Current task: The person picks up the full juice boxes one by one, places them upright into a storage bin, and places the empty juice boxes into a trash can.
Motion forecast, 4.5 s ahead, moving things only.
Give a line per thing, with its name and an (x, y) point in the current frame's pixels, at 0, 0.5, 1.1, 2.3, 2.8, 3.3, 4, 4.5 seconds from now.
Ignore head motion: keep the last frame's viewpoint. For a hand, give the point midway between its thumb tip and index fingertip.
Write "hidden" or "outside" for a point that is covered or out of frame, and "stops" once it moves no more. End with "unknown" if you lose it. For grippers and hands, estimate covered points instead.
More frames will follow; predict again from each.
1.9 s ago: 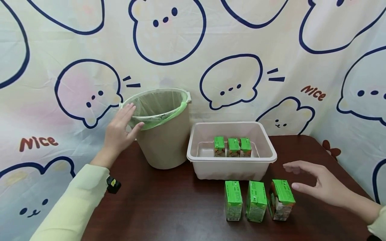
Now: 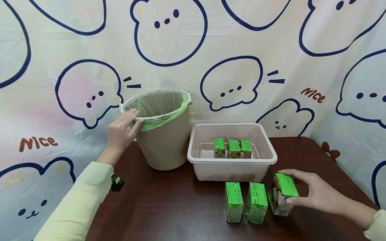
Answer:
green and orange juice box: (283, 194) (285, 183) (275, 160) (218, 113) (192, 91) (168, 85) (163, 97) (161, 100)
right hand: (277, 185) (279, 174) (268, 151) (213, 106) (189, 82) (162, 78) (156, 92) (154, 98)

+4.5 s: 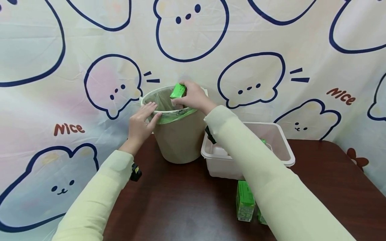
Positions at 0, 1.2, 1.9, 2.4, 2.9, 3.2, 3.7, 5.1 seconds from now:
green juice box: (261, 216) (261, 216) (261, 216) (261, 216) (261, 216) (261, 216) (261, 216) (270, 199)
right hand: (171, 94) (172, 97) (184, 92) (206, 100) (224, 118) (235, 131) (254, 156) (263, 194)

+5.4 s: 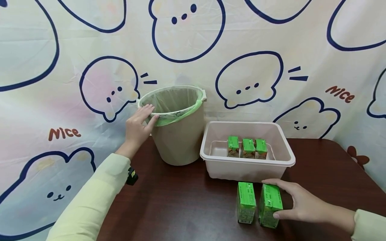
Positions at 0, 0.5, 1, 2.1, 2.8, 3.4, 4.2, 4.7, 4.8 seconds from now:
green juice box: (270, 206) (271, 197) (273, 180) (234, 114) (189, 87) (178, 91) (175, 97) (174, 99) (174, 99)
right hand: (263, 196) (264, 187) (265, 171) (230, 106) (184, 78) (173, 84) (168, 93) (168, 97) (168, 97)

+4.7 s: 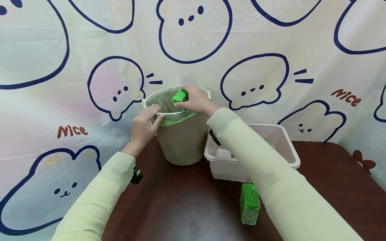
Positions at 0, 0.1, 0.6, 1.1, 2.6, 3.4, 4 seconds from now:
right hand: (173, 97) (173, 97) (173, 97) (174, 97) (208, 132) (234, 168) (241, 190)

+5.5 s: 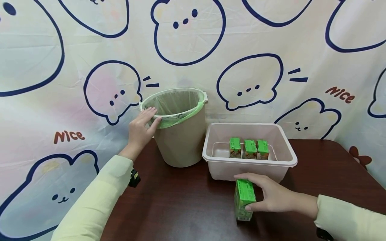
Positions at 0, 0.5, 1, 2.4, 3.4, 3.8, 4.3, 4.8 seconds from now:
green juice box: (244, 199) (235, 188) (221, 162) (182, 90) (176, 97) (174, 99) (174, 102) (174, 103)
right hand: (235, 191) (226, 179) (214, 155) (176, 80) (169, 90) (168, 95) (167, 103) (167, 101)

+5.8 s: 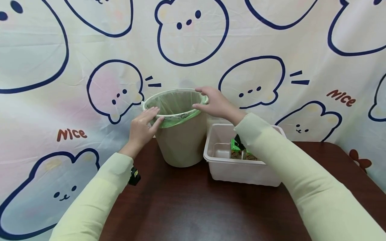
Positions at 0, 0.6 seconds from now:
right hand: (190, 98) (213, 104)

